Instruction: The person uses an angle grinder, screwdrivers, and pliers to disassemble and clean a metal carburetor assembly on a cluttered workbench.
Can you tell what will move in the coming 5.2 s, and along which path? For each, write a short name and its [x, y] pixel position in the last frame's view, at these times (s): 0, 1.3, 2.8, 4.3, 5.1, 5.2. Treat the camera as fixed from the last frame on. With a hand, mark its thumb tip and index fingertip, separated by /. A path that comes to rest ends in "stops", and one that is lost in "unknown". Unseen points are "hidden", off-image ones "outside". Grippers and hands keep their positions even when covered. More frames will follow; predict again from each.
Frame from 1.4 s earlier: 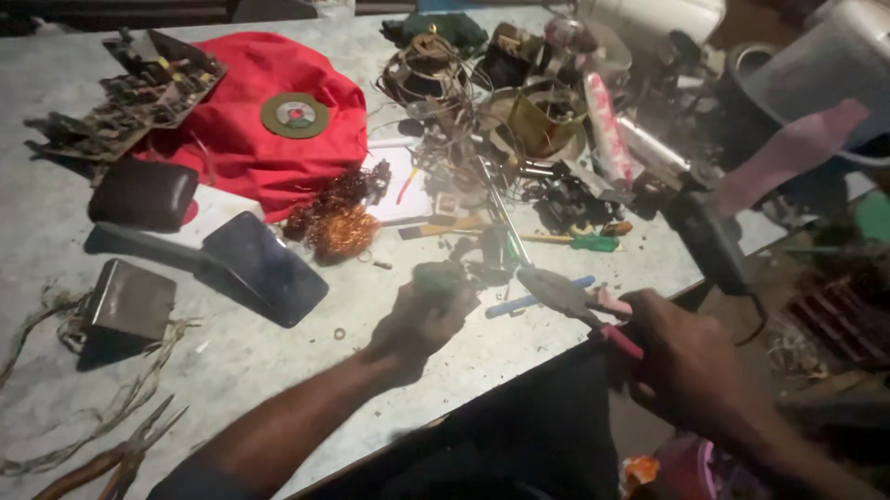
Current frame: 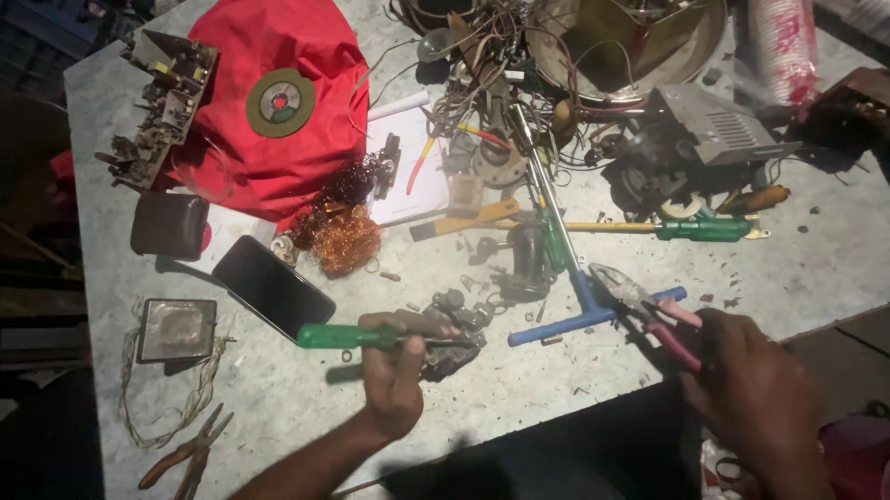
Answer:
red-handled combination pliers: [651, 311] [667, 295] stops
short green-handled screwdriver: [375, 336] [362, 343] [403, 325] [623, 407] [561, 404] [561, 402]
metal carburetor body: [453, 336] [453, 336] [454, 361] [463, 376] [472, 386] [471, 386]
left hand: [417, 340]/[408, 328] [384, 353]/[383, 338] [449, 348]/[447, 318] [482, 420]/[480, 355] [487, 425]/[486, 350] [488, 425]/[484, 352]
right hand: [682, 377]/[709, 318] [636, 340]/[664, 308] [629, 347]/[598, 315] [633, 445]/[634, 409] [598, 452]/[559, 389] [590, 454]/[554, 386]

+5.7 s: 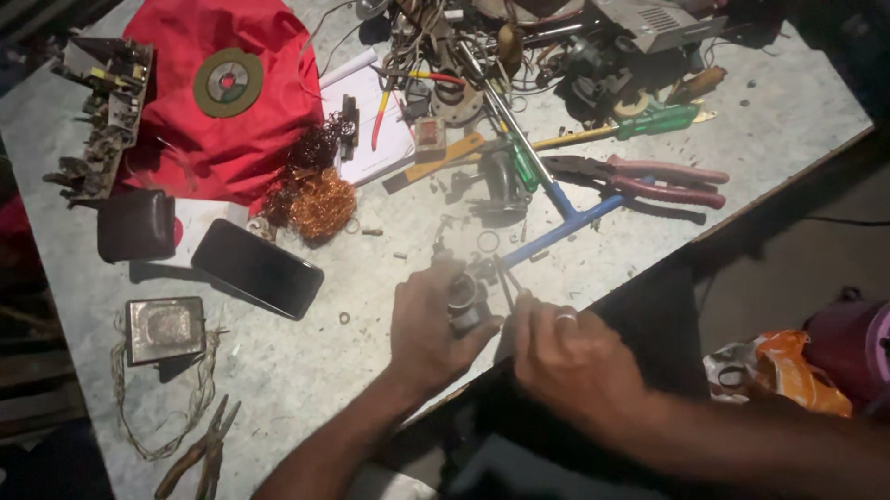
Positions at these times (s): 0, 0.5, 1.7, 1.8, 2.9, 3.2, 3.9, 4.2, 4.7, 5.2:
short green-handled screwdriver: [520, 303] [555, 314] [511, 277] [508, 278] [520, 291] stops
metal carburetor body: [466, 294] [448, 301] [418, 278] [418, 278] [410, 299] [409, 294] [419, 296] [413, 293] stops
long yellow-shaft screwdriver with green handle: [591, 135] [591, 135] [591, 135] [591, 135] [591, 135] [591, 135] [591, 135] [589, 137] [609, 119] [736, 36]
left hand: [495, 326]/[459, 264] [482, 332]/[443, 273] [437, 311]/[390, 252] [442, 315]/[389, 257] [408, 295]/[396, 254] [414, 298]/[403, 270] [451, 306]/[419, 272] [448, 300]/[420, 271] [446, 295]/[418, 270] [446, 290]/[422, 266]
right hand: [547, 339]/[543, 309] [586, 354]/[569, 301] [524, 306]/[523, 268] [509, 308]/[514, 277] [580, 262]/[577, 228] [613, 218]/[605, 181] [634, 169]/[635, 114] [645, 157]/[643, 112] [688, 125]/[661, 76] [742, 170]/[714, 137]

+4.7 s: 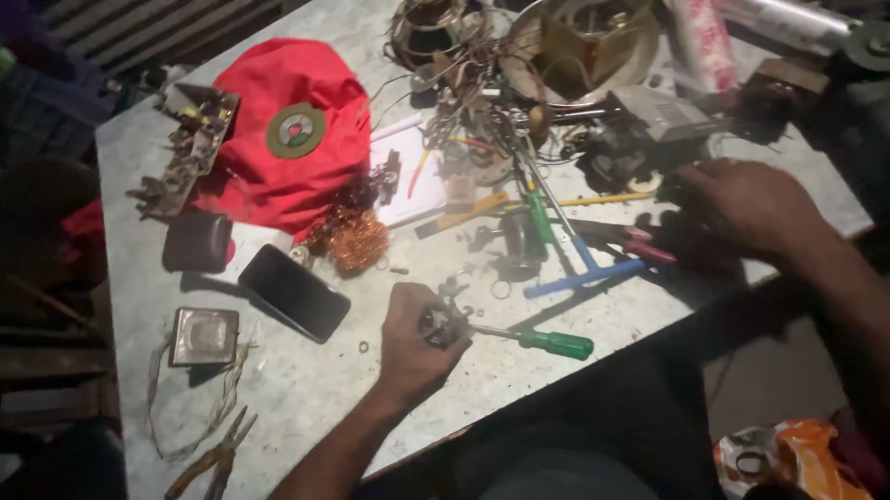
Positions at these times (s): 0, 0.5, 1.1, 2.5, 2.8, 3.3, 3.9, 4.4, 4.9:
long yellow-shaft screwdriver with green handle: [633, 196] [749, 139] [584, 408] [589, 445] [603, 440] [600, 436] [582, 444] [599, 447] [633, 410]
left hand: [470, 333]/[448, 307] [471, 329]/[452, 304] [475, 322]/[458, 311] [476, 323]/[459, 312] [476, 320]/[454, 295] [471, 319]/[454, 303] [466, 319]/[448, 308] [464, 319]/[447, 310] [461, 313]/[443, 299]
right hand: [704, 209]/[681, 165] [754, 255]/[729, 223] [648, 482]/[632, 435] outside/[646, 479] outside/[680, 482] outside/[650, 469] outside/[659, 491] outside/[672, 497] [669, 455]/[642, 395]

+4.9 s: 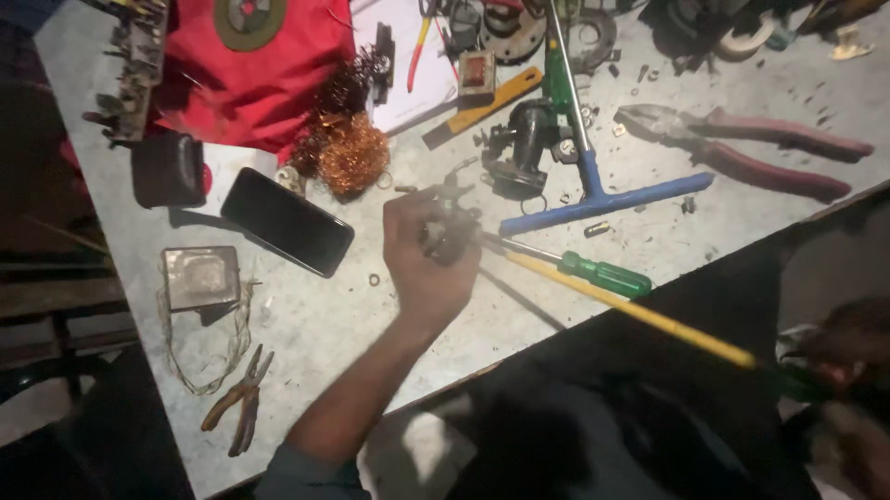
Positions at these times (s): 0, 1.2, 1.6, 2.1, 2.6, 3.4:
metal carburetor body: [451, 229] [415, 262] [419, 252] [412, 243] [372, 243] [399, 246]
long yellow-shaft screwdriver with green handle: [681, 331] [269, 285] [300, 209] [317, 52] [331, 5] [331, 26]
left hand: [473, 226]/[449, 211] [434, 254]/[415, 217] [391, 218]/[401, 199] [407, 205]/[388, 190] [335, 194]/[357, 189] [404, 200]/[394, 206]

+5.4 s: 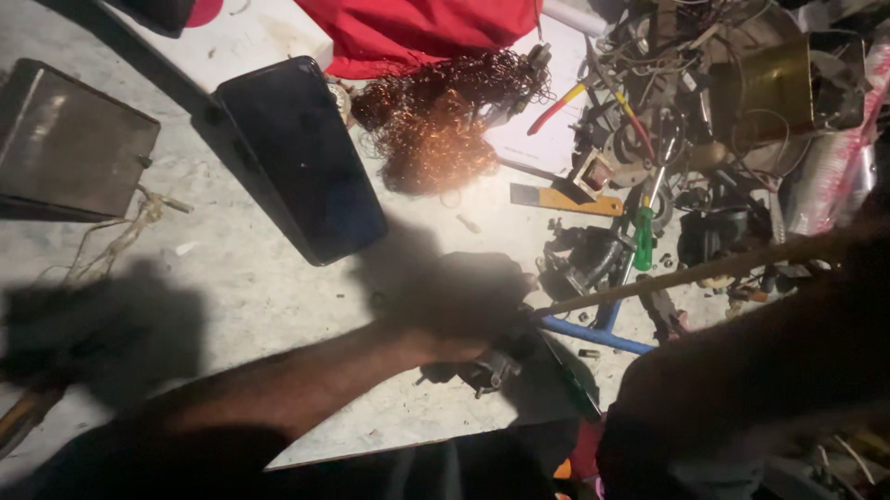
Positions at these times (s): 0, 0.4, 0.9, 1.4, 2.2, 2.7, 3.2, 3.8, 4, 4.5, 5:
metal carburetor body: [484, 354] [486, 354] [480, 359] [481, 360] [464, 330] [456, 341] [469, 343] [474, 354] [480, 354] [488, 368] [480, 343]
long yellow-shaft screwdriver with green handle: [744, 262] [745, 246] [761, 254] [690, 227] [807, 258] [818, 260] [776, 211] [719, 183] [782, 236] [755, 212] [853, 235]
left hand: [526, 311]/[511, 305] [514, 302]/[516, 305] [522, 325]/[515, 305] [524, 339]/[510, 314] [477, 279]/[483, 273] [472, 285]/[484, 279] [484, 297]/[486, 290] [488, 294]/[492, 286] [490, 305]/[491, 299] [514, 292]/[518, 296] [491, 293]/[491, 290]
right hand: outside outside outside/[667, 4] outside/[752, 18] outside outside outside outside/[865, 29] outside outside outside

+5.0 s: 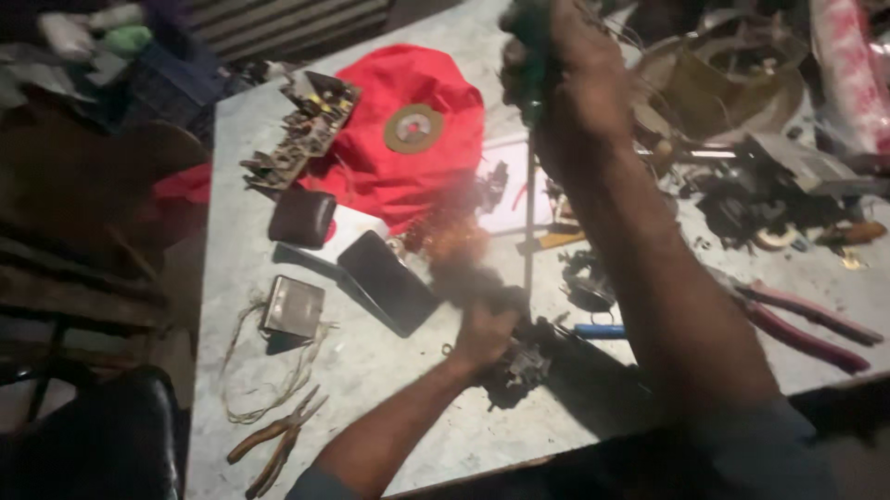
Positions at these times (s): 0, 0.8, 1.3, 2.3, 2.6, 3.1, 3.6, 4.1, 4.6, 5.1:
long yellow-shaft screwdriver with green handle: [531, 174] [527, 179] [521, 169] [538, 176] [552, 173] [547, 172] [540, 172] [550, 172] [554, 173] [565, 166]
left hand: [510, 323]/[510, 322] [511, 315]/[519, 308] [519, 313]/[528, 322] [505, 321]/[512, 306] [507, 311]/[511, 313] [506, 318]/[524, 307] [506, 319]/[524, 309] [510, 311]/[526, 313] [518, 305]/[533, 316] [521, 297]/[548, 307]
right hand: [559, 2]/[521, 21] [548, 20]/[526, 40] [545, 28]/[503, 42] [567, 89]/[530, 100] [550, 145]/[550, 142] [546, 154]/[536, 159] [539, 156]/[523, 163] [567, 154]/[529, 158] [564, 164]/[544, 162] [566, 166]/[545, 163]

